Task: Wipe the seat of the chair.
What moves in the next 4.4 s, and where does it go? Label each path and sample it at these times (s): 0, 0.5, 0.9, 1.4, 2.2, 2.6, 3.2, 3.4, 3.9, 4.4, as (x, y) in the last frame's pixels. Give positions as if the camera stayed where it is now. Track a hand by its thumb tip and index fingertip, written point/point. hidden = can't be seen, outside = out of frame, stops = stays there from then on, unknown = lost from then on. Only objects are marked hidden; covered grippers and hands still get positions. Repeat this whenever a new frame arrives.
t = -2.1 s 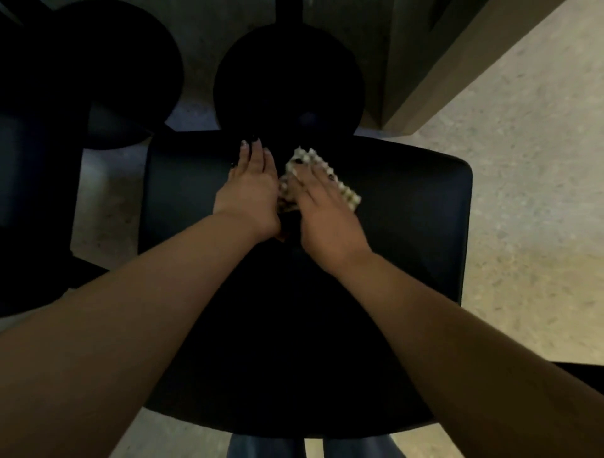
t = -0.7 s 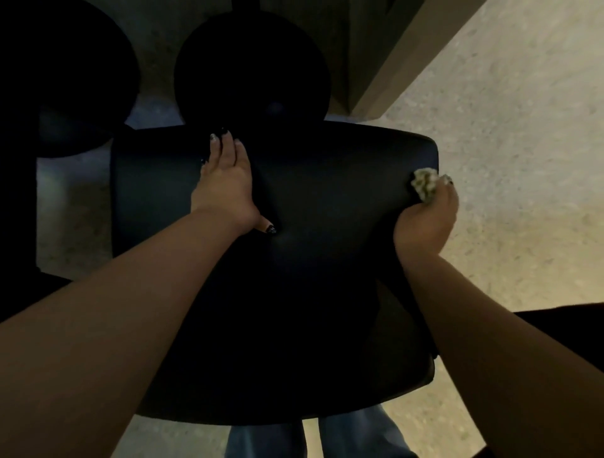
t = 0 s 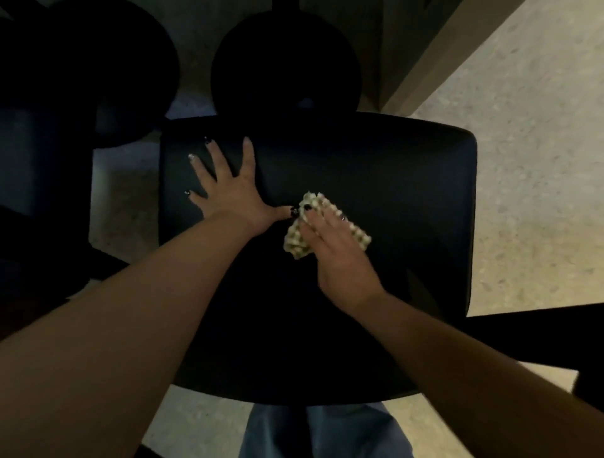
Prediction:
checkered cloth: (324, 225) (276, 262) (288, 175) (234, 189) (214, 363) (249, 283) (342, 194) (271, 266) (321, 229) (411, 249)
left hand: (295, 213)/(248, 137) (177, 174)/(209, 151) (177, 182)/(189, 166) (172, 174)/(198, 169) (186, 199)/(194, 145) (195, 256)/(225, 159) (216, 259)/(238, 164) (219, 259)/(238, 166) (252, 255)/(287, 177) (286, 276)/(331, 197)
right hand: (327, 258)/(304, 224) (287, 286)/(255, 264) (287, 206)/(273, 164) (228, 217)/(213, 186) (213, 396)/(186, 381) (252, 307)/(219, 285) (340, 218)/(335, 173) (272, 285)/(245, 264) (314, 263)/(308, 215) (393, 268)/(414, 226)

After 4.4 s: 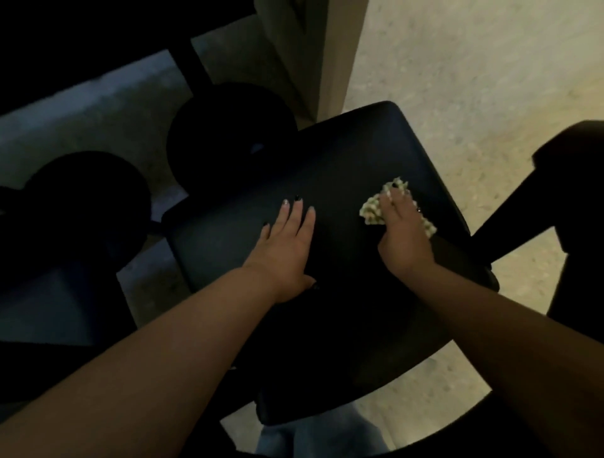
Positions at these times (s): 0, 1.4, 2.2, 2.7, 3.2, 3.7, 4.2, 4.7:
checkered cloth: (394, 208) (431, 330) (449, 263) (304, 352) (395, 244) (433, 222) (339, 221) (290, 225)
left hand: (312, 281)/(311, 203) (324, 282)/(355, 226) (291, 283)/(337, 227) (292, 283)/(338, 227) (270, 290)/(319, 223) (265, 269)/(295, 196) (261, 241)/(277, 168) (261, 237)/(275, 166)
right hand: (390, 231)/(386, 190) (402, 333)/(446, 343) (439, 279)/(476, 254) (291, 341)/(309, 339) (391, 268)/(406, 239) (431, 237)/(448, 214) (344, 240)/(348, 219) (293, 242)/(291, 225)

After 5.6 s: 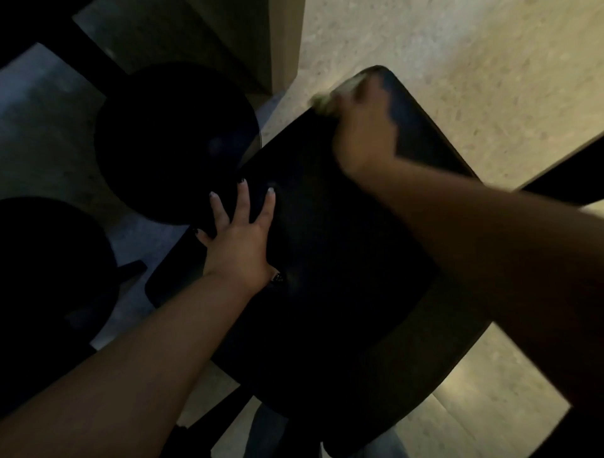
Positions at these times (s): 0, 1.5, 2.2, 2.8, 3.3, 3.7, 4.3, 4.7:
checkered cloth: (338, 96) (430, 239) hidden outside outside outside outside outside
black padded chair with wooden armrests: (340, 264) (340, 264) (340, 264) (357, 285) (356, 275) (346, 262) (307, 227) (290, 221)
left hand: (279, 272)/(269, 187) (313, 269)/(263, 188) outside outside outside outside/(599, 299) outside/(538, 234) (572, 203)/(516, 234)
right hand: (341, 110)/(346, 90) (453, 223)/(429, 204) unknown

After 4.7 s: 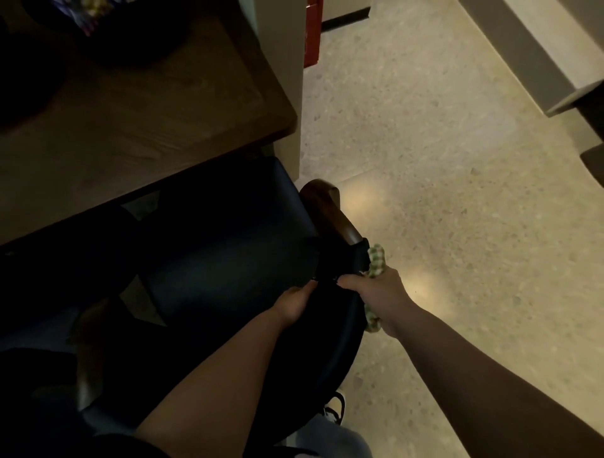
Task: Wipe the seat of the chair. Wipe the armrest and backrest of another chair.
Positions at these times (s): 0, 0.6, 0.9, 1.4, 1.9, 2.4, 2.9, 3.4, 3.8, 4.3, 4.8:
checkered cloth: (375, 279) (370, 285) (404, 426) hidden hidden hidden hidden hidden hidden hidden hidden
left hand: (315, 279)/(313, 293) (306, 265)/(308, 255) (280, 417)/(324, 386) unknown
right hand: (337, 280)/(344, 273) (373, 230)/(378, 231) (445, 376)/(373, 345) unknown

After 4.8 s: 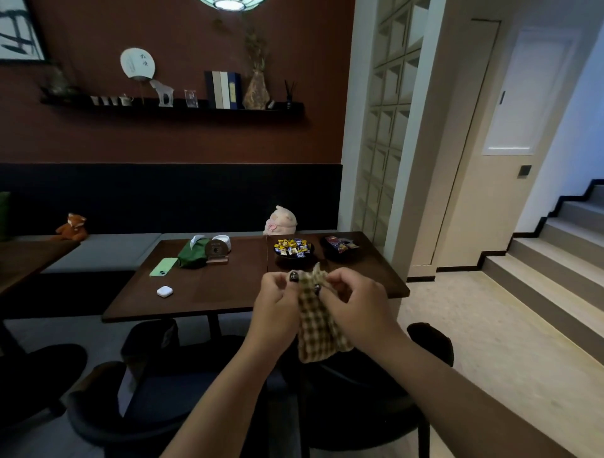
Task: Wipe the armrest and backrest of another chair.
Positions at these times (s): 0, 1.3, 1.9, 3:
checkered cloth: (319, 316) (293, 326) (248, 357) (254, 353)
left hand: (291, 272)/(293, 275) (215, 324)/(219, 321) (218, 356)/(222, 355) (245, 370)/(246, 371)
right hand: (319, 287)/(317, 286) (299, 316)/(300, 310) (223, 371)/(233, 382) (253, 348)/(250, 355)

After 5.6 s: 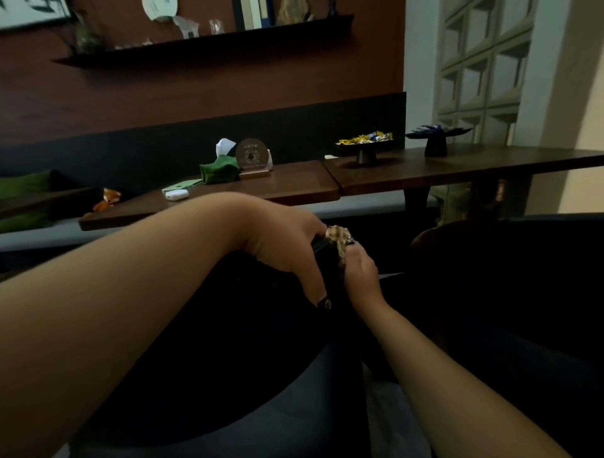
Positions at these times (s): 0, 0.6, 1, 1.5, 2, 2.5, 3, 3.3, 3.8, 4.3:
checkered cloth: (339, 239) (345, 268) (350, 276) (355, 283) (350, 358) (350, 372) (362, 322) (368, 358) (364, 414) (367, 416)
left hand: (315, 273)/(329, 256) (310, 266)/(322, 246) (314, 272)/(325, 250) (343, 305)/(340, 257) (336, 450)/(336, 413) (333, 450)/(323, 421) stops
right hand: (345, 244)/(331, 250) (346, 282)/(327, 288) unknown

